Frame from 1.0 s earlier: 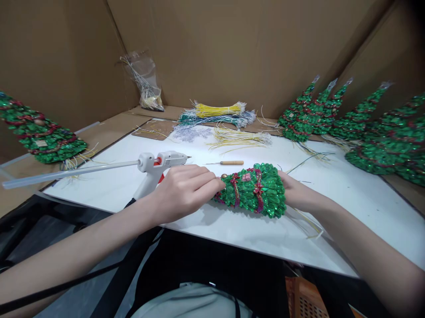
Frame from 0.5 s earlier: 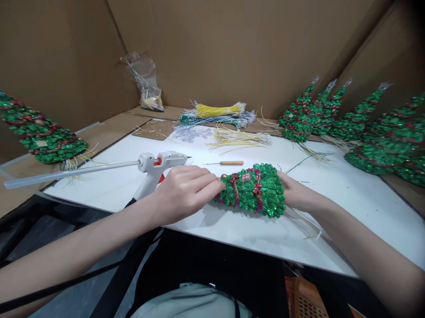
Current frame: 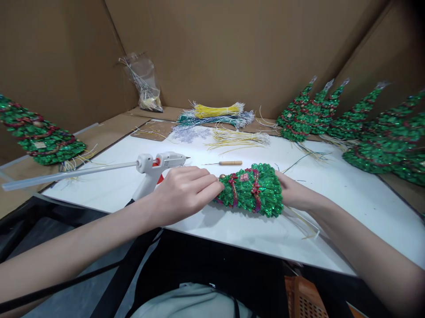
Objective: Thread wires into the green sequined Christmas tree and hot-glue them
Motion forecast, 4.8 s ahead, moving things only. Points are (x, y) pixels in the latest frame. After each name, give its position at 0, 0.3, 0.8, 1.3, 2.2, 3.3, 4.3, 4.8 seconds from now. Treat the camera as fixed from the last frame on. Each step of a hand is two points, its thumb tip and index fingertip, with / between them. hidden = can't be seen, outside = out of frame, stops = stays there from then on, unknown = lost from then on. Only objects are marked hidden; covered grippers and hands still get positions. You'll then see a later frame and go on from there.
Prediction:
left hand: (217, 185)/(217, 190) (218, 188)/(219, 192) (217, 185)/(218, 191) (214, 189)/(222, 188) (229, 182)/(240, 174) (230, 180)/(240, 174) (230, 186)/(243, 170) (231, 185)/(246, 172)
right hand: (252, 197)/(244, 193) (252, 198)/(245, 194) (252, 200)/(243, 191) (252, 197)/(239, 190) (251, 200)/(250, 197) (251, 205)/(243, 182) (251, 206)/(240, 183) (251, 206)/(245, 190)

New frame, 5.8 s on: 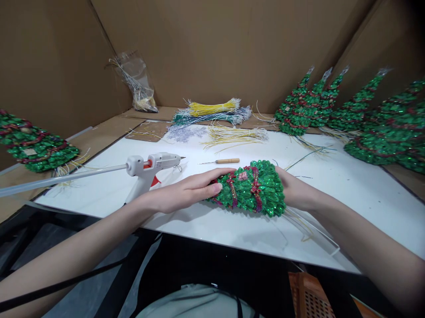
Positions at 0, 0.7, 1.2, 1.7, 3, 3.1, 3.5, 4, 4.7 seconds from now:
right hand: (248, 204)/(246, 192) (249, 201)/(256, 197) (250, 199)/(251, 196) (250, 201)/(250, 196) (250, 203)/(250, 191) (249, 202)/(248, 188) (250, 202)/(252, 192) stops

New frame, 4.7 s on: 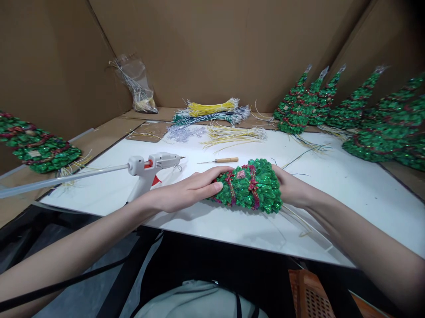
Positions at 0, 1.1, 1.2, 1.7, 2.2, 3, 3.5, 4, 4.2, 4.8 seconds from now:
left hand: (228, 185)/(244, 169) (227, 184)/(242, 170) (227, 184)/(240, 171) (227, 183)/(240, 171) (228, 183)/(243, 170) (228, 183)/(243, 170) (229, 183)/(242, 169) (220, 173)/(236, 163) (211, 192)/(230, 179) (213, 197)/(226, 192)
right hand: (247, 198)/(250, 190) (246, 197)/(239, 190) (246, 197)/(239, 192) (251, 196)/(244, 197) (272, 191)/(267, 197) (271, 187)/(285, 190) (270, 190)/(286, 187) (271, 190)/(286, 188) (269, 188)/(286, 188) (269, 184)/(287, 188)

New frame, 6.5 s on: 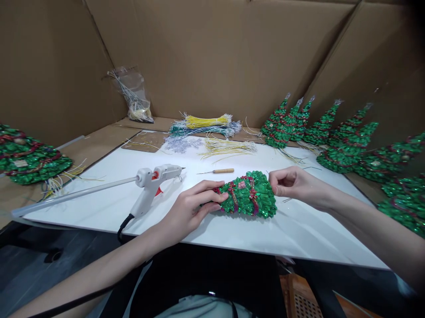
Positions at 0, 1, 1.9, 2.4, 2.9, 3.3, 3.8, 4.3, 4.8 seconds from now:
left hand: (218, 203)/(228, 202) (218, 203)/(227, 204) (217, 205)/(227, 197) (218, 205)/(226, 206) (219, 206)/(227, 204) (216, 200)/(225, 185) (210, 200)/(220, 186) stops
right hand: (266, 193)/(281, 195) (267, 194)/(280, 196) (266, 192)/(280, 196) (267, 195)/(280, 196) (268, 196)/(280, 197) (269, 195)/(274, 199) (275, 163)/(274, 174) (244, 153)/(239, 152) (241, 154)/(239, 156)

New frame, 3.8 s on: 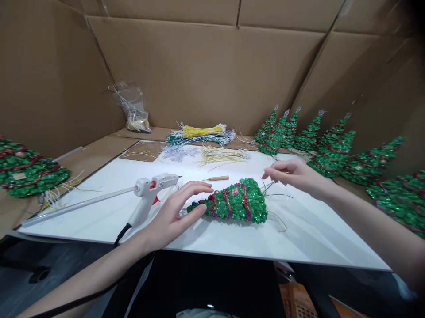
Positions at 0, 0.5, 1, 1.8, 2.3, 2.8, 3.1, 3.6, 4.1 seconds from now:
green sequined Christmas tree: (236, 202) (236, 202) (236, 202) (236, 202) (239, 206) (242, 210) (244, 214) (246, 218) (244, 213)
yellow and white wire: hidden hidden hidden (185, 168) (164, 176) (162, 194) (162, 195) (163, 194) (168, 192)
left hand: (205, 207)/(214, 194) (204, 206)/(214, 195) (203, 205)/(213, 195) (213, 154)/(235, 160) (225, 243)/(219, 226) (209, 231)/(213, 233) (209, 231)/(215, 232) (210, 231)/(214, 235) (219, 226)/(224, 230)
right hand: (265, 171)/(265, 180) (238, 160)/(234, 159) (235, 162)/(234, 163) (238, 165)/(234, 163) (254, 207)/(245, 185) (265, 228)/(250, 186) (271, 230)/(252, 188) (276, 241)/(251, 192) (272, 236)/(251, 188)

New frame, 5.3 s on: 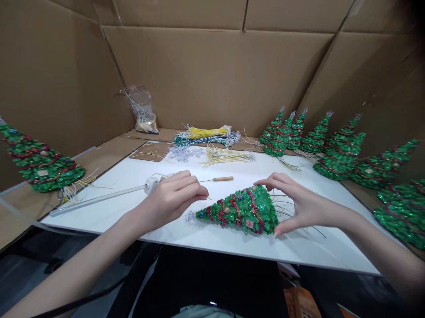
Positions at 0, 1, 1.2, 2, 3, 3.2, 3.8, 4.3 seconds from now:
green sequined Christmas tree: (246, 210) (251, 206) (252, 205) (257, 205) (261, 206) stops
yellow and white wire: hidden hidden hidden (243, 210) (194, 263) (188, 260) (186, 259) (198, 265)
left hand: (203, 194)/(206, 197) (233, 219)/(240, 221) (234, 209)/(241, 210) (239, 200)/(240, 204) (242, 201)/(252, 202) (240, 202)/(251, 201) (240, 200)/(237, 206) (244, 203)/(238, 212)
right hand: (276, 233)/(255, 187) (273, 222)/(255, 179) (272, 192)/(267, 177) (263, 190)/(270, 214) (268, 201)/(258, 209) stops

